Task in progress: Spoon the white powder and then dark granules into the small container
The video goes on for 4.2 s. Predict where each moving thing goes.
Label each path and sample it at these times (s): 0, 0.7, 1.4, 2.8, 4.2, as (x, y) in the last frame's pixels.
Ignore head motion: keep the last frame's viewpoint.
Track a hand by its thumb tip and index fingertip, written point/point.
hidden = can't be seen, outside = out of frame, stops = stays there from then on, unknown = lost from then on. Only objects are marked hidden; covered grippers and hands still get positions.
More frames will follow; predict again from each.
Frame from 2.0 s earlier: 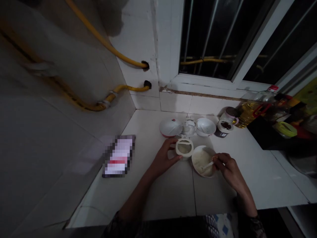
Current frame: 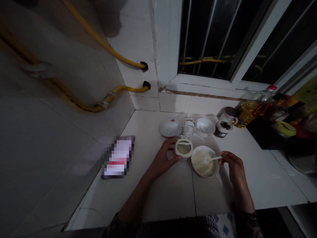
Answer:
small white plastic spoon: (213, 159) (191, 150) (214, 156) stops
right hand: (221, 153)/(220, 157) (199, 153)/(193, 155) (223, 152)/(220, 154) (221, 153)/(220, 156) (220, 151)/(217, 155)

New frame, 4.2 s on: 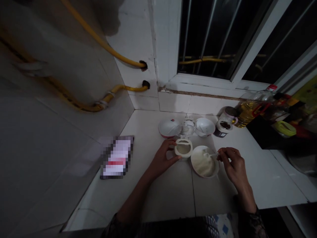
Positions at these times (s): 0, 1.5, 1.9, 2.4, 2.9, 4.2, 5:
small white plastic spoon: (212, 155) (209, 153) (191, 148) (206, 151) (202, 160) (194, 146) (208, 157)
right hand: (220, 151)/(217, 155) (217, 147)/(216, 150) (201, 148)/(197, 150) (217, 149)/(212, 152) (207, 154)/(207, 163) (204, 146)/(199, 148) (213, 151)/(211, 155)

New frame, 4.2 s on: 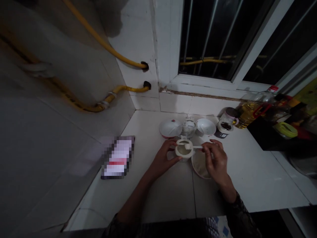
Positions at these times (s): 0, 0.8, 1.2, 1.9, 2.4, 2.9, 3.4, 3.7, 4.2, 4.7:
small white plastic spoon: (195, 147) (209, 158) (203, 162) (212, 156) (209, 149) (193, 150) (207, 162) (203, 163) (207, 159) (210, 156)
right hand: (204, 147)/(200, 148) (214, 152)/(211, 155) (208, 154)/(209, 164) (218, 150)/(217, 153) (216, 143)/(215, 147) (203, 154)/(195, 155) (212, 154)/(210, 161) (208, 154)/(209, 165) (215, 150)/(214, 156) (217, 150)/(216, 153)

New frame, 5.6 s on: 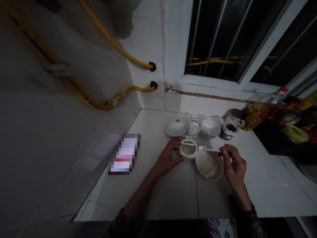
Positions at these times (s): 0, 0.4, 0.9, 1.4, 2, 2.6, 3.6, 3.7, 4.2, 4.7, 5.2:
small white plastic spoon: (209, 150) (208, 155) (208, 162) (211, 161) (214, 151) (207, 149) (214, 163) (215, 161) (217, 158) (199, 149) (217, 159)
right hand: (223, 151)/(219, 152) (216, 154)/(211, 154) (214, 158)/(210, 161) (219, 153)/(217, 159) (223, 146)/(221, 149) (219, 151)/(214, 151) (222, 155)/(221, 160) (222, 154)/(222, 159) (224, 153)/(223, 156) (209, 151)/(203, 152) (227, 153)/(225, 161)

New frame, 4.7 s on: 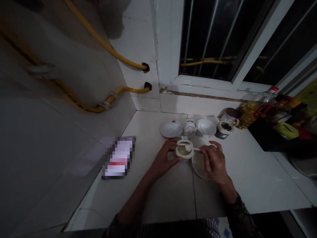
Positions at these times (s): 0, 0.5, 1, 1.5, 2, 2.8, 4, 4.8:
small white plastic spoon: (195, 149) (213, 158) (210, 168) (207, 166) (212, 161) (202, 146) (203, 163) (210, 157)
right hand: (204, 151)/(199, 152) (222, 152)/(220, 159) (214, 157)/(215, 167) (212, 157)/(213, 167) (219, 153)/(219, 158) (214, 142)/(212, 146) (208, 154)/(209, 166) (218, 152)/(217, 156)

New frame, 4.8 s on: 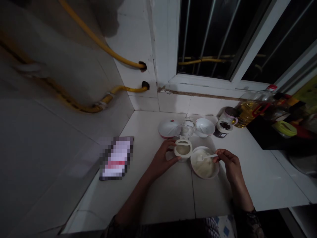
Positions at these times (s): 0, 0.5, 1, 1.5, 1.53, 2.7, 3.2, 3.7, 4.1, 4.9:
small white plastic spoon: (209, 157) (205, 145) (201, 148) (201, 155) (201, 155) (204, 157) (204, 161) (209, 156) (209, 151) (203, 148)
right hand: (216, 151)/(216, 155) (218, 142)/(215, 145) (213, 147)/(209, 151) (208, 152)/(202, 152) (208, 152)/(202, 152) (209, 154)/(207, 157) (208, 154)/(209, 162) (216, 150)/(215, 152) (217, 146)/(215, 149) (214, 146)/(210, 150)

